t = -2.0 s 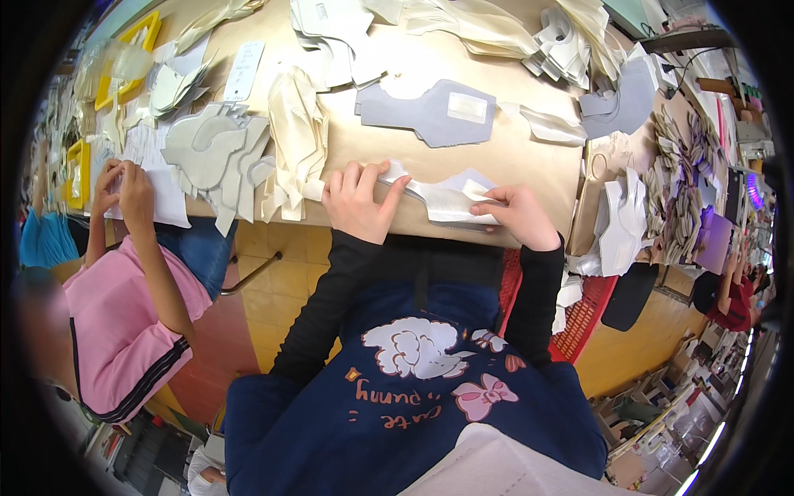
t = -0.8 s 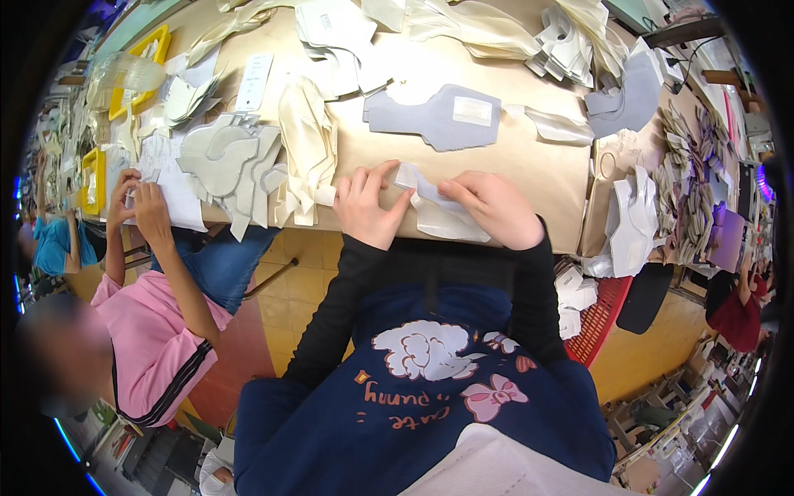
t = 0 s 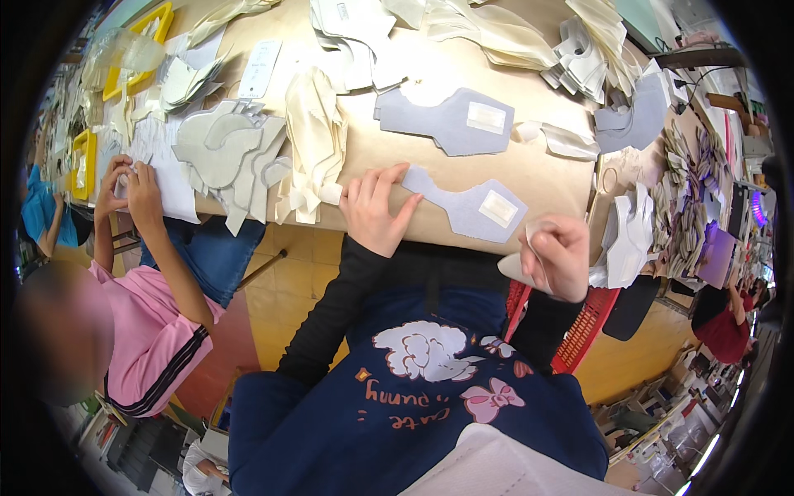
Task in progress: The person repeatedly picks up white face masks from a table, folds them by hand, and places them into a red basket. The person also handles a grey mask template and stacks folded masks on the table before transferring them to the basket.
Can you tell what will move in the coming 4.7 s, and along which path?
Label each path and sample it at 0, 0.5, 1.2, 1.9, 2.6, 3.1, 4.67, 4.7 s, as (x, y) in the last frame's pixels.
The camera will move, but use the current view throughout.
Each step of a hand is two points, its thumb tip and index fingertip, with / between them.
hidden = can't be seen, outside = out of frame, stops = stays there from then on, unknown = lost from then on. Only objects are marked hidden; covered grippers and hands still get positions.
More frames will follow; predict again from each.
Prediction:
white adhesive lining piece: (524, 260) (454, 220) (463, 220) stops
left hand: (413, 196)/(404, 168) (398, 206)/(409, 192) (396, 205)/(406, 188) (410, 198)/(413, 180) (412, 189)/(415, 171) (418, 187)/(410, 177) (429, 240)/(442, 207) (429, 239)/(442, 206)
right hand: (527, 236)/(512, 239) (423, 190)/(428, 208) (425, 189)/(432, 206) (423, 188)/(431, 205) (451, 202)/(454, 217) (489, 222)/(486, 211) (483, 218)/(486, 205) (483, 218)/(486, 205)

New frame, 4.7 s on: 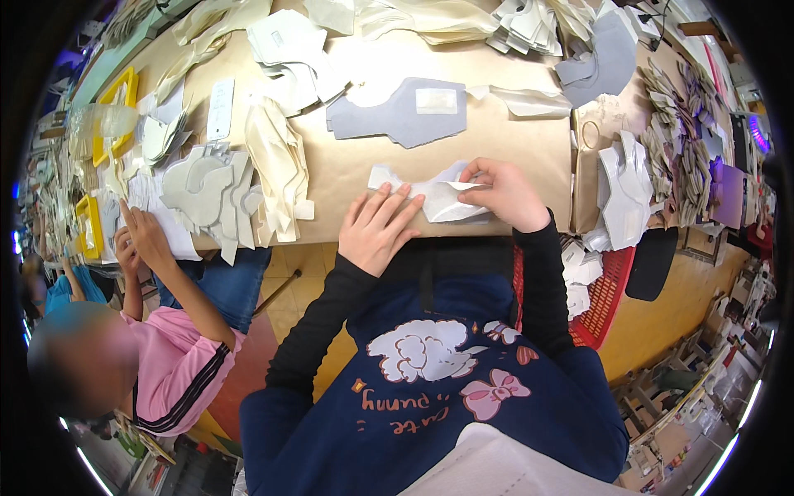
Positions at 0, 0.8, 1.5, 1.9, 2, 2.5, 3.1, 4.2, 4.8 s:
white adhesive lining piece: (439, 198) (439, 192) (450, 189) (459, 185) (453, 182) (452, 182) (631, 187) stops
left hand: (413, 229)/(417, 194) (415, 216)/(423, 199) (431, 203)/(447, 169) (451, 204)/(467, 183) (462, 208)/(474, 189) (467, 212)/(474, 189) (469, 214)/(479, 179) (421, 237)/(408, 184) (391, 176)/(392, 161)
right hand: (462, 197)/(464, 183) (459, 178)/(465, 176) (470, 187)/(475, 159) (489, 193)/(501, 162) (488, 191)/(500, 162) (489, 191)/(499, 164) (501, 192)/(511, 164) (443, 226)/(439, 181) (575, 210)/(575, 198)

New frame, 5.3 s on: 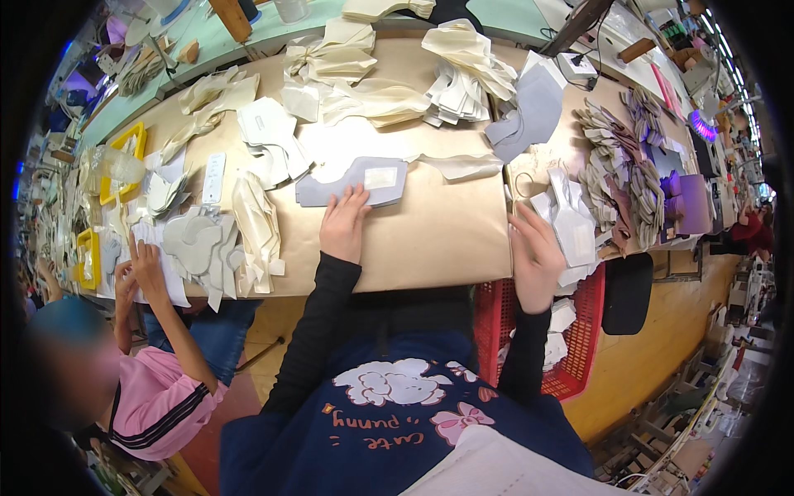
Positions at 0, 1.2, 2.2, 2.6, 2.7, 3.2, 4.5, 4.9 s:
grey fabric panel with white patch: (360, 182) (434, 253) (444, 239) stops
white adhesive lining piece: (459, 166) (466, 162) (423, 262) (422, 264) (423, 264) (420, 263) (431, 258) (431, 258)
left hand: (364, 208)/(363, 189) (423, 300)/(431, 263) (380, 268)/(385, 253) (379, 268)/(384, 251) (379, 267)/(382, 249) (379, 262)/(379, 244) (380, 248)/(380, 235) (400, 264)/(407, 251)
right hand: (514, 232)/(513, 219) (461, 163)/(458, 156) (391, 239)/(397, 244) (390, 239)/(397, 245) (390, 239)/(398, 245) (389, 239)/(398, 246) (462, 265)/(456, 253) (458, 262)/(455, 250)

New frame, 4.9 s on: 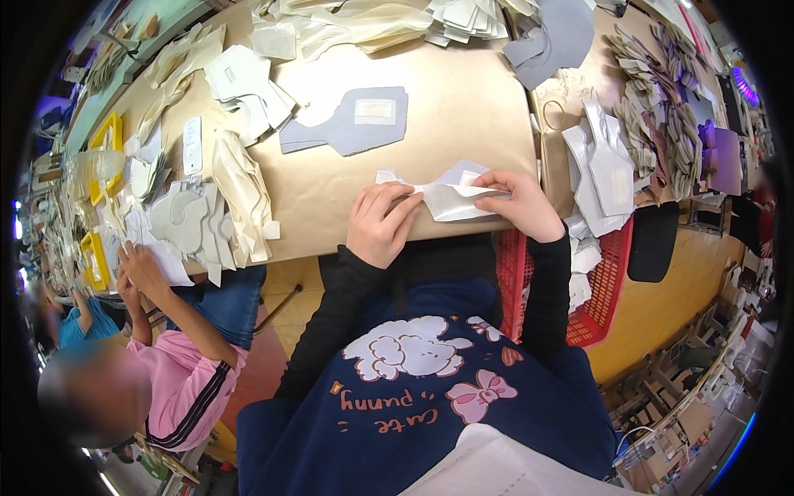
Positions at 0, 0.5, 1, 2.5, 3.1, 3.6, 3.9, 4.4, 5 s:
white adhesive lining piece: (447, 201) (445, 199) (447, 200) (459, 197) (469, 189) (469, 192) (469, 192) (476, 198) (477, 196)
left hand: (411, 210)/(418, 195) (404, 215)/(413, 196) (413, 218)/(426, 192) (439, 213)/(447, 195) (456, 208)/(458, 174) (467, 209)/(460, 165) (468, 211)/(459, 166) (484, 189)/(485, 175) (482, 183)/(478, 175)
right hand: (479, 204)/(475, 190) (480, 201)/(475, 187) (479, 199)/(476, 186) (475, 189)/(475, 180) (491, 191)/(499, 166) (504, 212)/(512, 190) (513, 211)/(518, 195) (499, 197)/(505, 192) (483, 232)/(486, 212)

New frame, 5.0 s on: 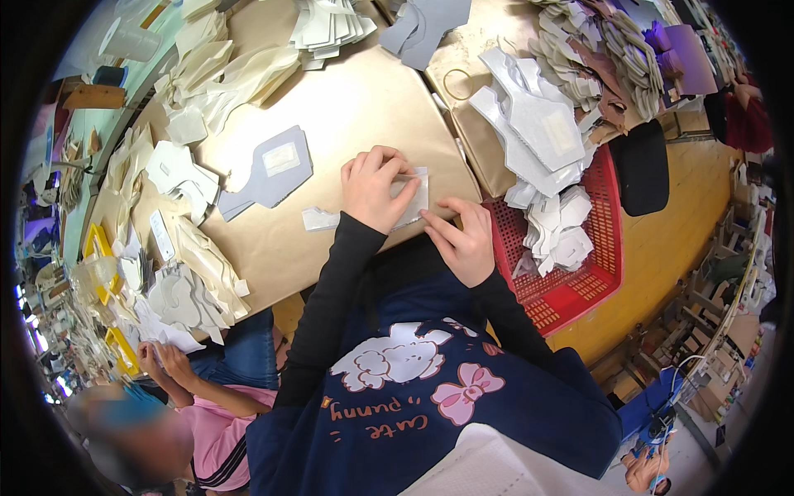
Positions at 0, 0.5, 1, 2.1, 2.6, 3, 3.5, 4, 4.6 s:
grey fabric panel with white patch: (397, 206) (397, 206) (397, 206) (397, 206) (397, 206) (397, 206) (369, 198) (538, 100) (509, 133)
white adhesive lining piece: (399, 202) (398, 201) (368, 203) (368, 203) (368, 203) (368, 203) (368, 198) (538, 100) (509, 133)
left hand: (413, 182)/(406, 176) (407, 178)/(402, 174) (406, 169)/(398, 132) (404, 229)/(395, 206) (401, 229)/(402, 215) (408, 227)/(403, 212) (427, 225)/(409, 195) (420, 229)/(416, 214) (297, 177)/(286, 163)
right hand: (431, 229)/(425, 210) (430, 231)/(424, 211) (432, 219)/(420, 191) (392, 180)/(361, 164) (351, 113)/(326, 92) (393, 157)/(373, 129) (419, 170)/(420, 144) (594, 124)/(591, 112) (407, 160)/(405, 133)

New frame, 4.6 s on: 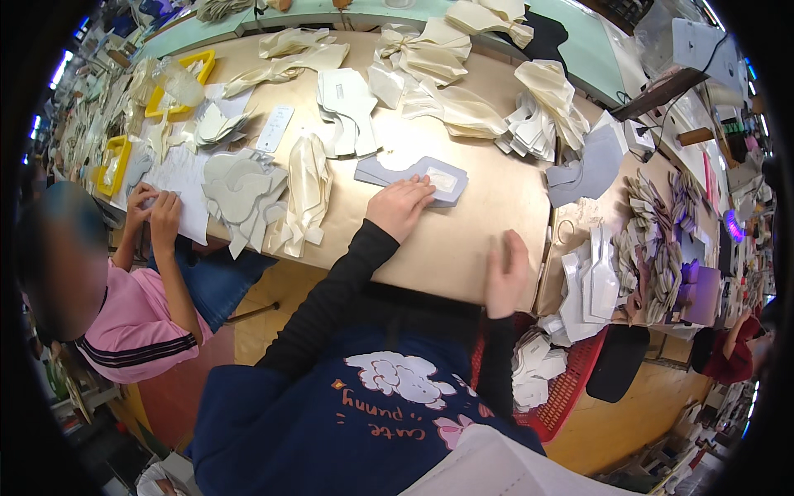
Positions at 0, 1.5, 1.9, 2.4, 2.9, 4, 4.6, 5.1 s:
grey fabric panel with white patch: (424, 181) (442, 257) stops
cream adhesive lining piece: hidden hidden (311, 176) (311, 177) (309, 168) (371, 217) (447, 328) (492, 309)
curled cream lining piece: hidden hidden hidden hidden hidden (346, 187) (381, 198) (380, 189)
left hand: (426, 200)/(428, 184) (365, 222)/(363, 202) (316, 188)/(308, 181) (310, 185)/(307, 181) (291, 190)/(291, 184) (399, 262)/(383, 246) (426, 355)/(444, 356) (385, 215)/(374, 169)
right hand: (501, 252)/(514, 235) (483, 261)/(492, 246) (492, 255)/(496, 243) (493, 256)/(494, 243) (490, 257)/(493, 245) (506, 264)/(492, 252) (440, 312)/(430, 289) (493, 288)/(489, 271)

